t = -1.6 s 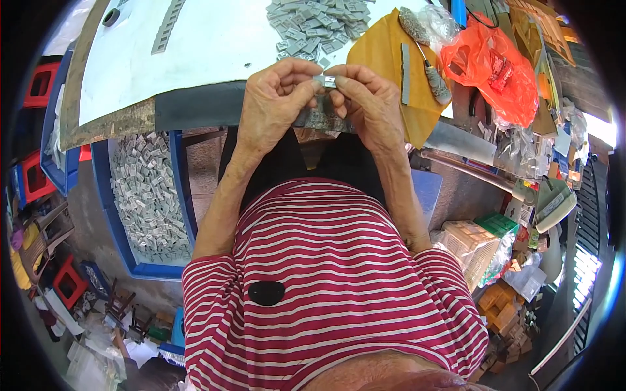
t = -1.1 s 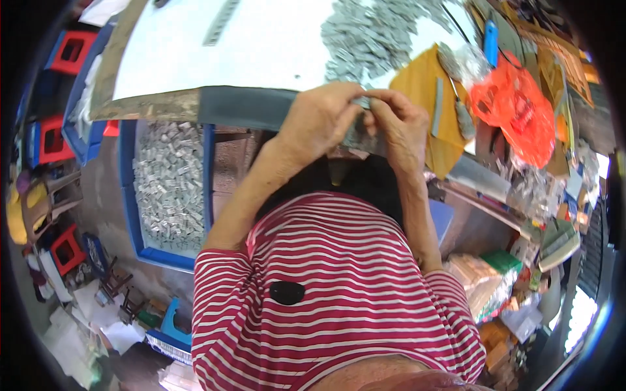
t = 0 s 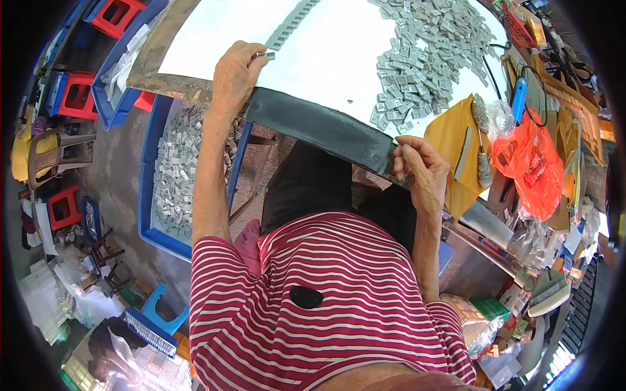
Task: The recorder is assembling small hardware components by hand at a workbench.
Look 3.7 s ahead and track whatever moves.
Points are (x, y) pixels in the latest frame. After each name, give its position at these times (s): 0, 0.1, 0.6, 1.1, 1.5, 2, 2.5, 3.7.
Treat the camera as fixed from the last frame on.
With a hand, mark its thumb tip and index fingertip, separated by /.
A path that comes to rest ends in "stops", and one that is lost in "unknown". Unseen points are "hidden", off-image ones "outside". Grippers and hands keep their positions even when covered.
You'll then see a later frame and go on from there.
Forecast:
small gray rectangular plate: hidden hidden hidden hidden (386, 103) (386, 111) (394, 123) (414, 135)
left hand: (264, 58)/(264, 50) (263, 58)/(263, 50) (265, 55)/(267, 46) (390, 106)/(391, 95) (386, 107)/(388, 100) (385, 116)/(389, 107) (392, 127)/(395, 120) (413, 140)/(415, 128)
right hand: (407, 147)/(399, 140) (407, 148)/(398, 141) (405, 152)/(398, 145) (410, 163)/(402, 156) (453, 167)/(445, 162) (473, 131)/(474, 126) (470, 132)/(471, 127) (462, 141)/(457, 144)

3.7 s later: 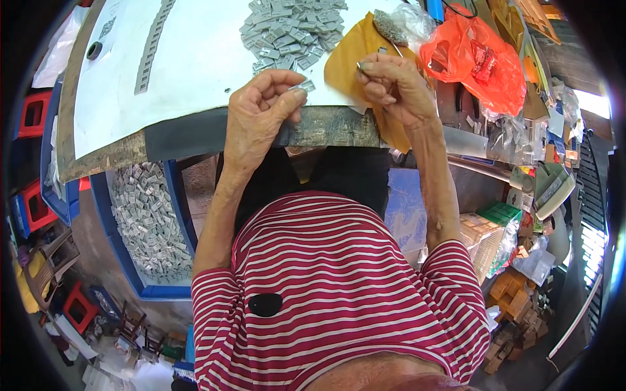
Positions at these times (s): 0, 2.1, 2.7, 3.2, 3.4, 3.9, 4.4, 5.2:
small gray rectangular plate: (303, 88) (308, 110) (310, 106) (306, 105) (301, 108) (165, 96) (141, 99) (139, 98)
tiny metal insert: (359, 66) (312, 114) hidden hidden hidden hidden hidden hidden
left hand: (303, 94)/(302, 80) (295, 111)/(302, 109) (307, 116)/(305, 98) (305, 116)/(302, 101) (300, 117)/(297, 102) (166, 104)/(161, 97) (139, 104)/(134, 96) (157, 93)/(154, 79)
right hand: (369, 66)/(365, 72) (316, 106)/(311, 103) (321, 103)/(319, 99) (315, 103)/(313, 99) (313, 101)/(309, 97) (323, 101)/(312, 95) (330, 104)/(320, 100) (338, 117)/(329, 113)

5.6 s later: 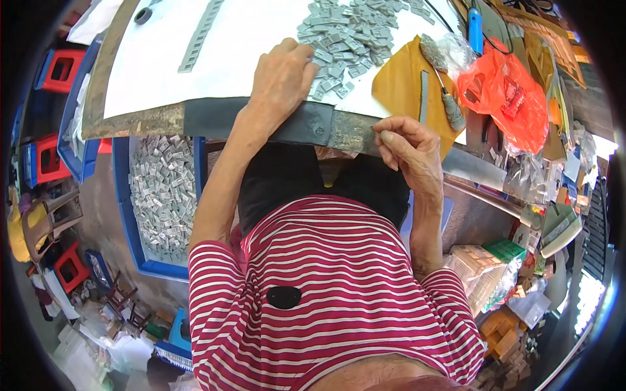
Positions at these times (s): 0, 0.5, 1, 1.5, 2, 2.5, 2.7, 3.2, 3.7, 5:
small gray rectangular plate: hidden hidden (311, 73) (324, 82) (331, 81) (342, 98) (343, 98) (345, 99) (354, 106) (350, 115)
tiny metal insert: hidden hidden hidden hidden (436, 68) (399, 84) (385, 91) (355, 97) (357, 103) (353, 119)
left hand: (312, 64)/(308, 55) (310, 74)/(305, 66) (310, 77)/(311, 65) (319, 88)/(320, 76) (329, 87)/(333, 71) (336, 94)/(333, 87) (335, 91)/(332, 89) (337, 92)/(337, 90) (344, 105)/(347, 100) (347, 115)/(353, 110)
right hand: (385, 133)/(377, 127) (439, 87)/(434, 85) (427, 72)/(429, 68) (429, 76)/(430, 72) (437, 72)/(435, 73) (408, 82)/(402, 89) (392, 87)/(386, 94) (361, 97)/(359, 96) (366, 100)/(363, 97) (358, 117)/(356, 112)

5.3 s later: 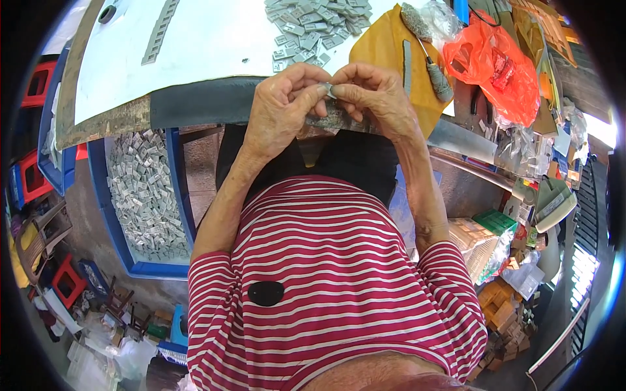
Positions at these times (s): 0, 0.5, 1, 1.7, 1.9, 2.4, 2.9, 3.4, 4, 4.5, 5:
small gray rectangular plate: (328, 89) (329, 86) (310, 84) (147, 71) stops
small gray rectangular plate: hidden hidden hidden hidden hidden hidden hidden (273, 56) (284, 57) (284, 63) (285, 67)
left hand: (324, 87)/(331, 82) (323, 86)/(328, 78) (304, 92)/(303, 75) (145, 77)/(141, 67) (146, 75)/(142, 65) (143, 71)/(140, 61) (264, 54)/(266, 45) (281, 59)/(280, 50) (275, 64)/(275, 54) (276, 70)/(274, 62) (276, 74)/(275, 63)
right hand: (337, 90)/(331, 85) (337, 84)/(335, 83) (322, 78)/(317, 78) (320, 85)/(314, 81) (324, 87)/(318, 82) (330, 94)/(323, 90) (332, 102)/(325, 98) (369, 101)/(362, 97) (411, 41)/(411, 37) stops

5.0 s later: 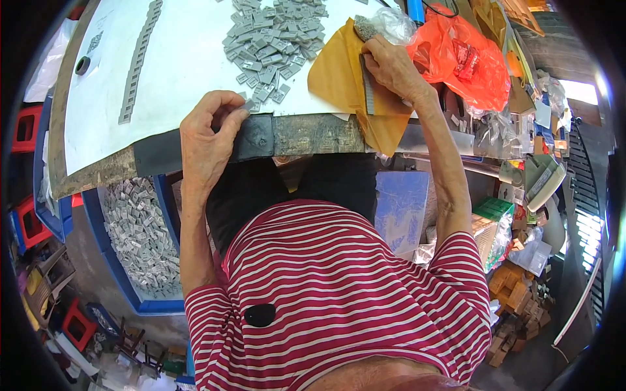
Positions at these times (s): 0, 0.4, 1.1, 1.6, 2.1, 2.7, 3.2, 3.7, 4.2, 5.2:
small gray rectangular plate: (248, 105) (246, 102) (262, 110) (271, 117) (259, 120) (277, 124) (283, 125) (283, 131) (284, 135) (275, 125)
tiny metal insert: hidden hidden (365, 53) (343, 66) (314, 92) (299, 105) (300, 111) hidden hidden hidden
left hand: (241, 113)/(239, 103) (247, 107)/(248, 93) (263, 113)/(257, 99) (268, 113)/(270, 103) (263, 107)/(267, 105) (281, 112)/(283, 103) (283, 117)/(284, 106) (287, 123)/(289, 109) stops
right hand: (369, 56)/(369, 51) (369, 55)/(368, 50) (370, 51)/(368, 54) (355, 66)/(354, 71) (321, 89)/(317, 91) (307, 103)/(302, 100) (305, 112)/(304, 109) (304, 120)/(305, 114) (304, 123)/(303, 118) (300, 114)/(298, 113)

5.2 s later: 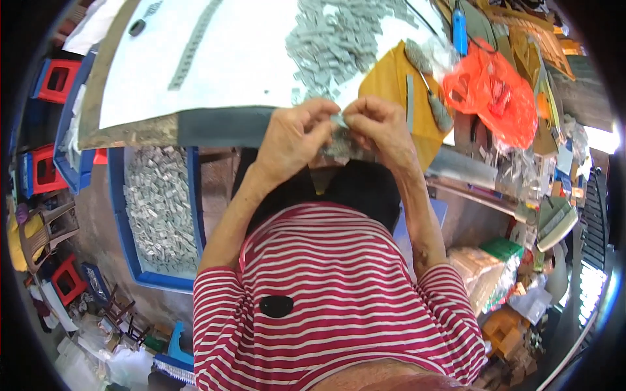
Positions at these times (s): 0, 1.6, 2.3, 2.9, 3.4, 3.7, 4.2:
small gray rectangular plate: (338, 120) hidden hidden outside stops
small gray rectangular plate: hidden outside outside outside (312, 72) (314, 102) (322, 116)
left hand: (331, 126)/(335, 114) outside outside outside (303, 77)/(311, 66) (304, 106)/(314, 95) (314, 122)/(323, 112)
right hand: (348, 120)/(346, 119) (388, 147)/(377, 140) (381, 150)/(371, 143) (429, 97)/(422, 95) (412, 80)/(412, 75) stops

